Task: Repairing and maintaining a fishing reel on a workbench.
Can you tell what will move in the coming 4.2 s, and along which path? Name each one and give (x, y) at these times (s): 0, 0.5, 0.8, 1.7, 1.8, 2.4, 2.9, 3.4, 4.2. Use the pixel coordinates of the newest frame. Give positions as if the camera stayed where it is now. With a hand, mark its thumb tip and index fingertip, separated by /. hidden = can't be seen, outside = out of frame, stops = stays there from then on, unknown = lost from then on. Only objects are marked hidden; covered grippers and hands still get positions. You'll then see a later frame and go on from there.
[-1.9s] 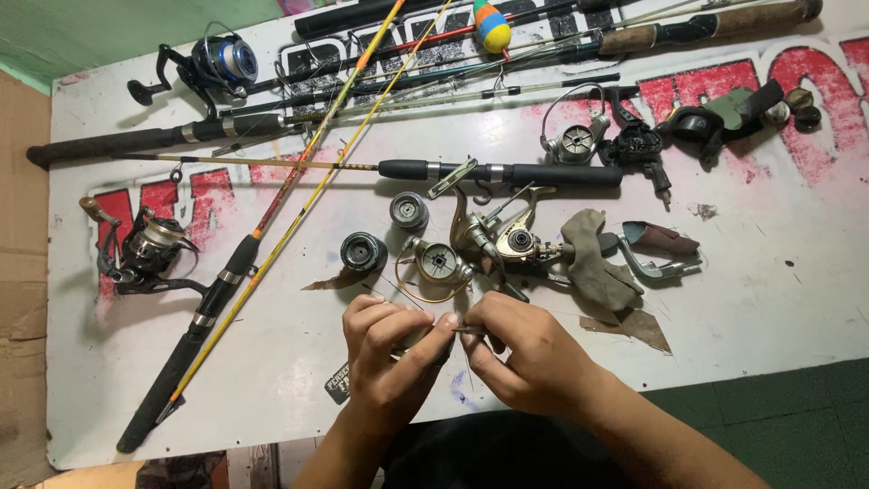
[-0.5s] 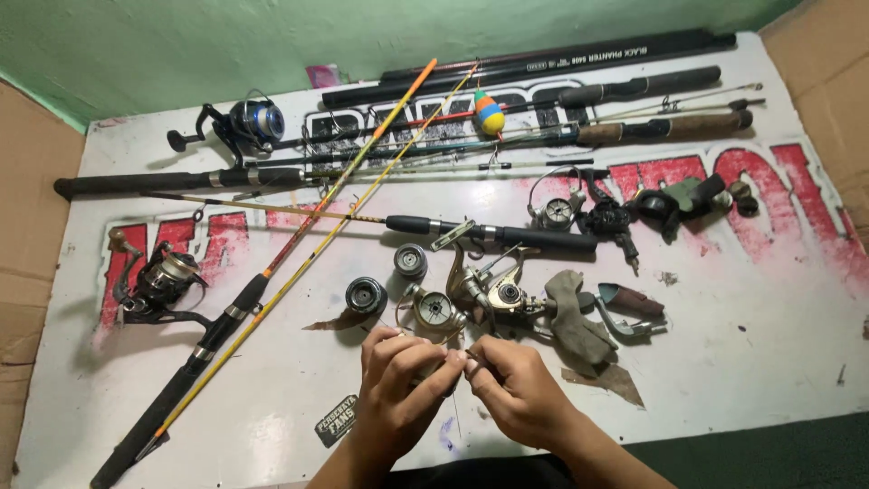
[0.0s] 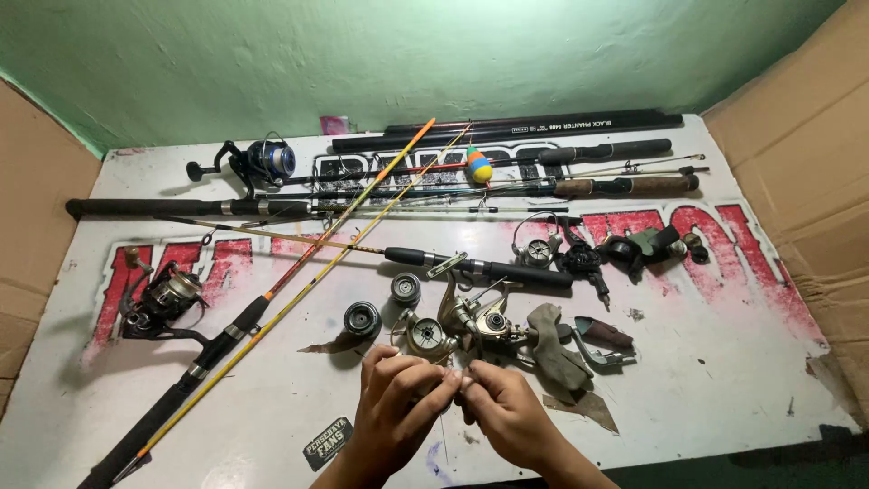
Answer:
gold reel rotor: hidden hidden hidden hidden hidden (385, 375) (398, 381) (404, 380) (409, 384)
small clear-handled screwdriver: hidden hidden hidden hidden hidden (481, 372) (472, 382) stops
left hand: (441, 389)/(458, 375) (440, 394)/(456, 381) (434, 395)/(453, 384) (443, 393)/(460, 379) (444, 393)/(455, 381) (415, 370)/(400, 352) (426, 374)/(411, 356) (428, 374)/(417, 356) (425, 372)/(422, 360)
right hand: (461, 378)/(470, 407) (460, 377)/(466, 401) (456, 388)/(464, 400) (461, 381)/(473, 409) (460, 389)/(456, 403) (495, 394)/(491, 365) (493, 400)/(482, 381) (493, 396)/(482, 379) (478, 405)/(473, 388)

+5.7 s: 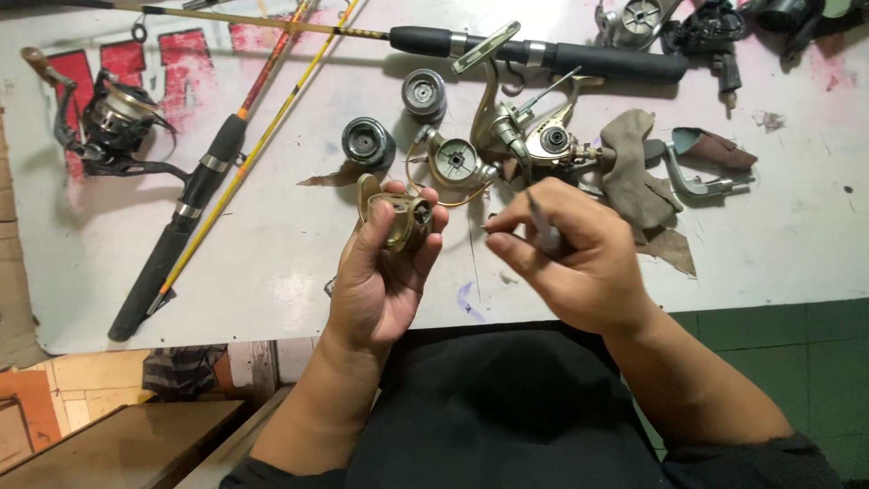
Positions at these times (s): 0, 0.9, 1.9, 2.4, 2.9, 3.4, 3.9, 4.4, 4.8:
gold reel rotor: (398, 220) (401, 238) (400, 244) (405, 243) (404, 243) (365, 223) (359, 225) (357, 231) (357, 235)
small clear-handled screwdriver: (542, 225) (499, 219) (479, 252) (487, 253) (489, 238) (491, 239) (490, 237) (497, 246) (496, 244)
left hand: (385, 209)/(399, 186) (439, 243)/(395, 205) (442, 246)/(387, 213) (451, 249)/(393, 213) (448, 244)/(394, 208) (374, 212)/(362, 195) (389, 217)/(358, 201) (396, 229)/(351, 208) (400, 232)/(346, 214)
right hand: (483, 237)/(486, 226) (466, 235)/(469, 243) (463, 239)/(457, 230) (475, 242)/(464, 237) (475, 238)/(473, 247) (503, 243)/(487, 233) (500, 251)/(495, 226) (500, 257)/(520, 239) (495, 263)/(524, 242)

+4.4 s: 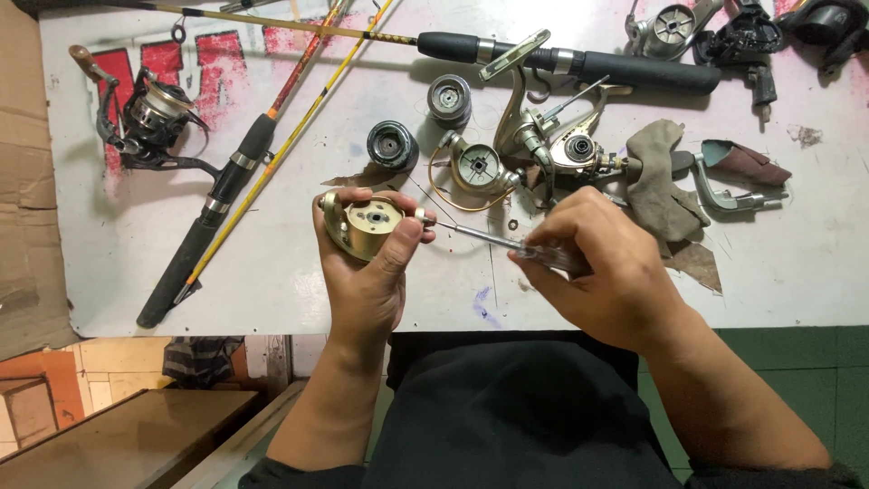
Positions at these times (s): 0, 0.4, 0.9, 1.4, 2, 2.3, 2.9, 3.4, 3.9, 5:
gold reel rotor: (372, 224) (372, 228) (374, 229) (375, 231) (380, 235) (380, 235) (381, 238) (393, 237) (387, 227) (439, 252)
small clear-handled screwdriver: (513, 244) (512, 242) (512, 238) (515, 235) (514, 242) (516, 240) (515, 251) (517, 258) (529, 228) (543, 255)
left hand: (411, 224)/(366, 200) (415, 227)/(362, 207) (418, 229)/(366, 207) (423, 232)/(368, 210) (426, 239)/(368, 216) (426, 236)/(370, 213) (429, 242)/(374, 214) (444, 243)/(385, 202) (393, 235)/(368, 195) (426, 250)/(444, 205)
right hand: (516, 256)/(538, 239) (510, 262)/(541, 242) (515, 251)/(543, 238) (515, 253)/(534, 233) (526, 258)/(535, 241) (518, 255)/(538, 239) (521, 268)/(527, 244) (521, 264)/(518, 258) (539, 233)/(537, 222) (521, 256)/(524, 254)

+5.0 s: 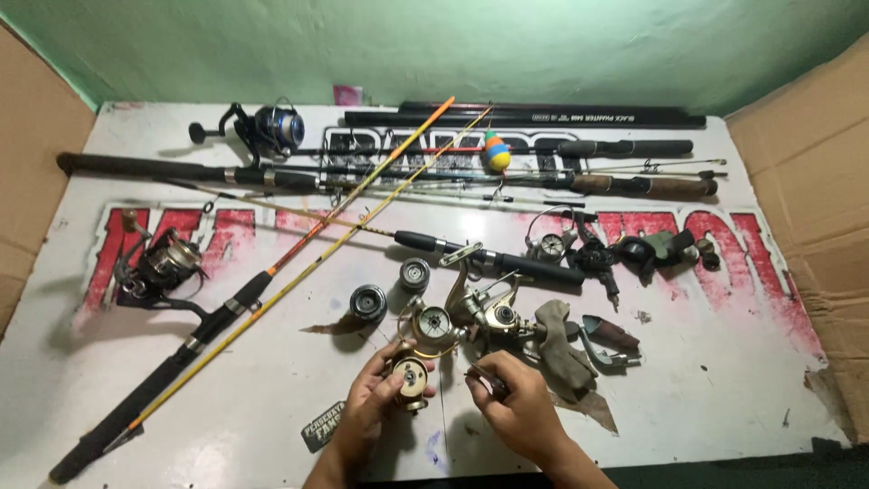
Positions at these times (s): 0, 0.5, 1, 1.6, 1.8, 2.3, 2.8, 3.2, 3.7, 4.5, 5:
gold reel rotor: (409, 380) (422, 365) (431, 347) (447, 343) (451, 339) (452, 353) (457, 362) (457, 352) (459, 323) (440, 334) (437, 340)
small clear-handled screwdriver: (489, 380) (476, 398) hidden hidden hidden hidden hidden hidden (588, 349) (575, 369) (567, 368)
left hand: (401, 375)/(412, 344) (419, 370)/(419, 334) (432, 356)/(435, 319) (446, 349)/(454, 316) (449, 343)/(454, 315) (458, 357)/(460, 330) (466, 374)/(459, 328) (472, 359)/(463, 325) (459, 353)/(442, 287) (457, 361)/(421, 312) (460, 371)/(416, 318)
right hand: (473, 382)/(475, 380) (471, 376)/(472, 373) (498, 368)/(493, 361) (498, 358)/(492, 344) (495, 358)/(488, 340) (496, 356)/(496, 350) (487, 370)/(488, 359) (480, 362)/(484, 356) (528, 340)/(538, 325) (501, 373)/(511, 360) (500, 371)/(510, 360)

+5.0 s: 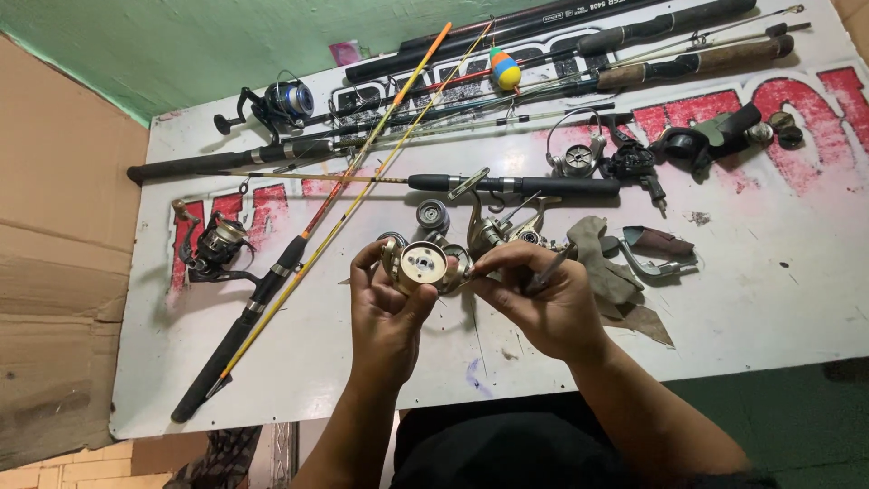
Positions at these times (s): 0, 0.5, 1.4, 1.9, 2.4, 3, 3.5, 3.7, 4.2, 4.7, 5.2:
gold reel rotor: (421, 265) (406, 299) (406, 278) stops
small clear-handled screwdriver: (547, 272) (494, 331) (474, 294) (474, 309) (537, 294) (631, 272) (618, 271) (588, 287) hidden hidden hidden
silver reel rotor with bail wire: (456, 262) (456, 262) (456, 262) (470, 267) (529, 278) (540, 241) (523, 236) (497, 244) (461, 272) (440, 283) (438, 297)
silver reel body with crank handle: (486, 231) (486, 231) (486, 231) (486, 231) (476, 223) (440, 237) (428, 259) (433, 264) (416, 287) (409, 289) (422, 292)
left hand: (433, 290)/(389, 242) (412, 320)/(375, 288) (392, 282)/(366, 252) (460, 228)/(446, 201) (479, 240)/(464, 231) (410, 234)/(414, 235) (402, 256)/(401, 251) (408, 264)/(405, 258) (404, 274)/(417, 267) (429, 292)/(435, 260) (457, 301)/(451, 264)
right hand: (471, 283)/(479, 270) (513, 333)/(502, 320) (489, 300)/(474, 267) (490, 314)/(477, 290) (551, 313)/(546, 293) (580, 275)/(581, 262) (565, 274)/(567, 259) (530, 285)/(539, 272) (489, 299)/(488, 289) (486, 307)/(479, 295) (475, 312)/(471, 278)

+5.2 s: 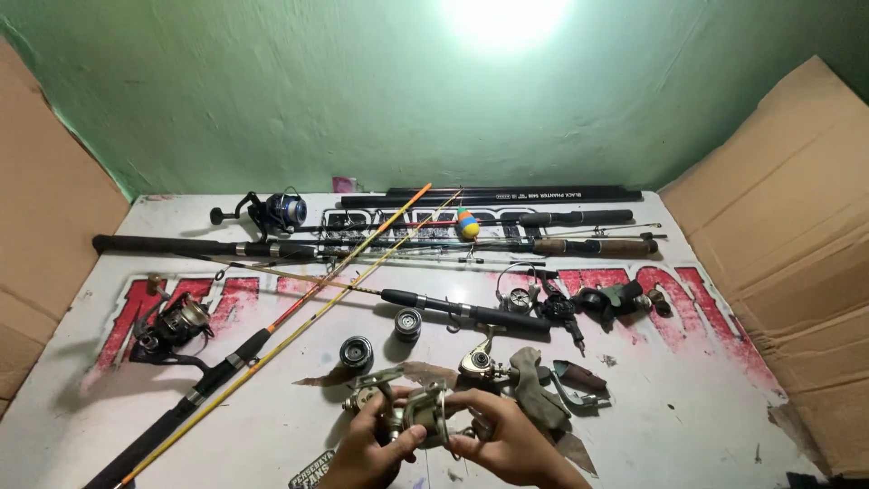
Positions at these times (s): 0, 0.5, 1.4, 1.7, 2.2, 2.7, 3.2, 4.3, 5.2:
small clear-handled screwdriver: hidden hidden hidden hidden (476, 386) hidden hidden (469, 443) hidden
silver reel rotor with bail wire: (426, 414) (441, 413) (439, 400) (438, 407) (447, 406) (449, 406) (463, 403) (439, 424) (441, 437)
silver reel body with crank handle: (395, 414) (405, 420) (406, 403) (405, 407) (411, 412) (415, 411) (427, 406) (399, 426) (412, 416)
left hand: (422, 430)/(418, 390) (431, 430)/(425, 392) (415, 401)/(421, 386) (414, 398)/(421, 386) (450, 445)/(438, 383) (448, 427)/(446, 381) (433, 437)/(424, 383) (404, 415)/(416, 407) (414, 425)/(409, 417)
right hand: (446, 439)/(441, 404) (448, 444)/(443, 400) (446, 425)/(446, 386) (443, 426)/(444, 399) (452, 393)/(456, 406) (456, 432)/(454, 386) (470, 429)/(459, 387) (454, 441)/(445, 402) (442, 439)/(447, 434)

